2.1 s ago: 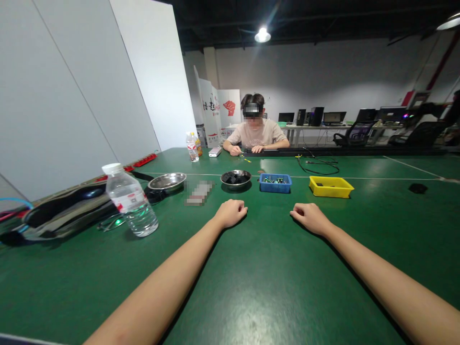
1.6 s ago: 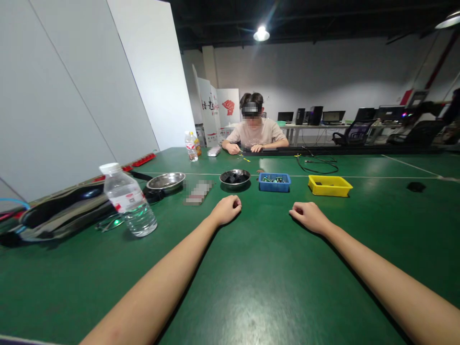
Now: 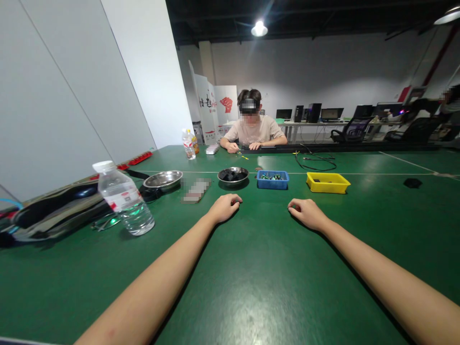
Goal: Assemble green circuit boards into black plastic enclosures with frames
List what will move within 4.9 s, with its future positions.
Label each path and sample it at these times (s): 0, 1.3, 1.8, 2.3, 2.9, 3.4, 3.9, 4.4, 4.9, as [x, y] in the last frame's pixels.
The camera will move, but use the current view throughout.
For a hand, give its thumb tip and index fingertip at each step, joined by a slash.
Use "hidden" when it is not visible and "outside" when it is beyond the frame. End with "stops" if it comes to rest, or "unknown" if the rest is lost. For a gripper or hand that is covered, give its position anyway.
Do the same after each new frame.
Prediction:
steel bowl of black enclosures: [233, 176] [233, 176] [233, 176] [233, 176] [236, 186] [264, 230] [277, 259] [285, 269] [283, 265]
left hand: [237, 204]/[242, 204] [236, 201]/[235, 187] [230, 195]/[229, 180] [227, 191]/[225, 180] [221, 185]/[222, 191] [248, 211]/[243, 210] [267, 226]/[260, 234] [274, 231]/[269, 241] [269, 236]/[262, 244]
right hand: [289, 208]/[288, 211] [290, 209]/[288, 212] [290, 209]/[288, 212] [290, 209]/[288, 211] [291, 209]/[289, 213] [299, 220]/[299, 225] [291, 235]/[287, 232] [275, 252]/[267, 234] [285, 237]/[285, 239]

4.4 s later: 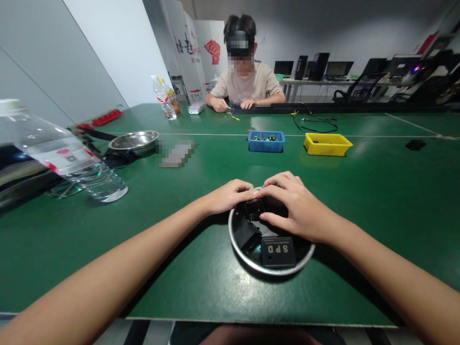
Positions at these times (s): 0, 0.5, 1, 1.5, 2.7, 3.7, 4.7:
steel bowl of black enclosures: [272, 233] [270, 230] [223, 164] [214, 139] stops
small black plastic enclosure: [266, 196] [267, 199] [291, 176] [276, 187] [258, 190] stops
left hand: [262, 194]/[256, 205] [256, 200]/[249, 208] [207, 163]/[205, 170] [211, 156]/[213, 154] [256, 196]/[257, 186] [258, 197]/[258, 185] [256, 199]/[266, 184]
right hand: [262, 216]/[254, 198] [275, 201]/[274, 203] [294, 175]/[299, 174] [278, 183]/[281, 185] [263, 200]/[261, 187] [263, 199]/[262, 187] [266, 197]/[263, 184]

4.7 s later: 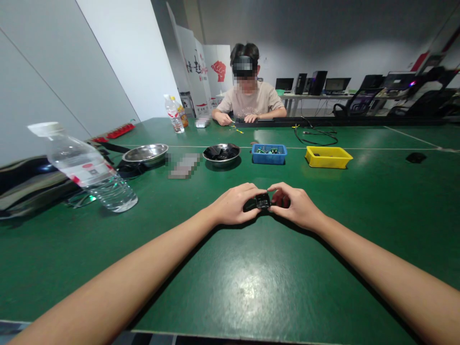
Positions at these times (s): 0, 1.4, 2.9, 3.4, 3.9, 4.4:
left hand: [260, 210]/[270, 196] [261, 212]/[262, 204] [260, 212]/[259, 205] [263, 214]/[258, 205] [263, 209]/[257, 206] [259, 214]/[262, 205]
right hand: [270, 209]/[267, 196] [268, 214]/[269, 203] [268, 215]/[269, 203] [268, 211]/[267, 203] stops

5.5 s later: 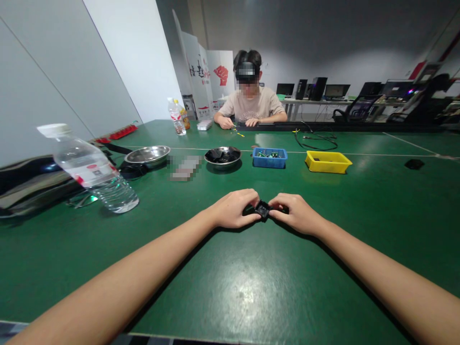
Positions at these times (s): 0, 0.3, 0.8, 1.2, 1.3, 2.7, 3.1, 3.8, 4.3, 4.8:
blue basket of circuit boards: [270, 157] [270, 157] [270, 157] [270, 157] [270, 157] [270, 157] [270, 157] [274, 165] [259, 176] [256, 177]
left hand: [262, 218]/[254, 210] [260, 217]/[253, 210] [262, 217]/[257, 203] [260, 216]/[259, 204] [260, 217]/[259, 205] [259, 222]/[258, 207] [260, 224]/[262, 206] [257, 220]/[261, 206] [247, 194]/[251, 188] [243, 186]/[244, 185]
right hand: [269, 213]/[268, 212] [269, 218]/[267, 209] [269, 216]/[265, 205] [270, 217]/[266, 204] [270, 218]/[266, 204] [271, 217]/[265, 205] [286, 182]/[284, 168] [285, 179]/[286, 176] [278, 193]/[274, 192] [274, 196]/[271, 193]

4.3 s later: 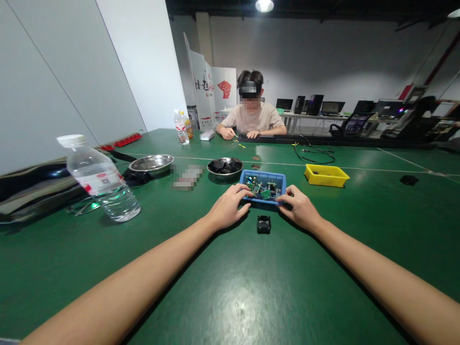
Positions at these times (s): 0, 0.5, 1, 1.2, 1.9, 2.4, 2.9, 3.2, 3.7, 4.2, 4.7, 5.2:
blue basket of circuit boards: [262, 189] [259, 189] [259, 190] [259, 189] [255, 191] [250, 194] [254, 191] stops
left hand: [249, 205]/[253, 199] [245, 197]/[246, 196] [246, 195]/[246, 196] [245, 193]/[245, 195] [247, 194]/[247, 197] [250, 193]/[250, 195] [244, 193]/[245, 190] [241, 193]/[238, 191] [242, 191]/[237, 190] [238, 188]/[236, 191] [236, 186]/[234, 190] [242, 190]/[243, 187]
right hand: [279, 205]/[275, 204] [275, 208]/[273, 205] [275, 208]/[272, 205] [275, 207]/[272, 204] [273, 210]/[269, 207] [269, 212]/[265, 210] [271, 209]/[267, 205] stops

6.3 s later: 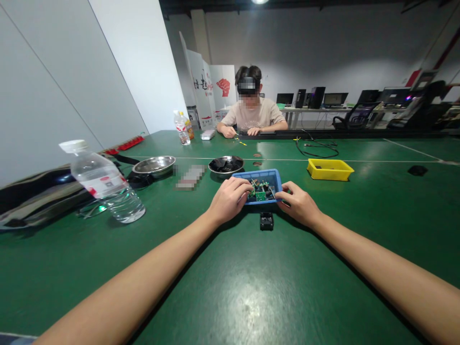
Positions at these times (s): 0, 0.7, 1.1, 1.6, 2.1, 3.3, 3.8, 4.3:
small green circuit board: [251, 190] [237, 180] [237, 178] [244, 182] [245, 182] hidden hidden hidden
left hand: [248, 192]/[252, 191] [233, 178]/[236, 174] [232, 178]/[232, 176] [239, 183]/[240, 183] [239, 184]/[239, 185] [254, 198]/[248, 196] [250, 195]/[248, 196] [243, 184]/[242, 186]

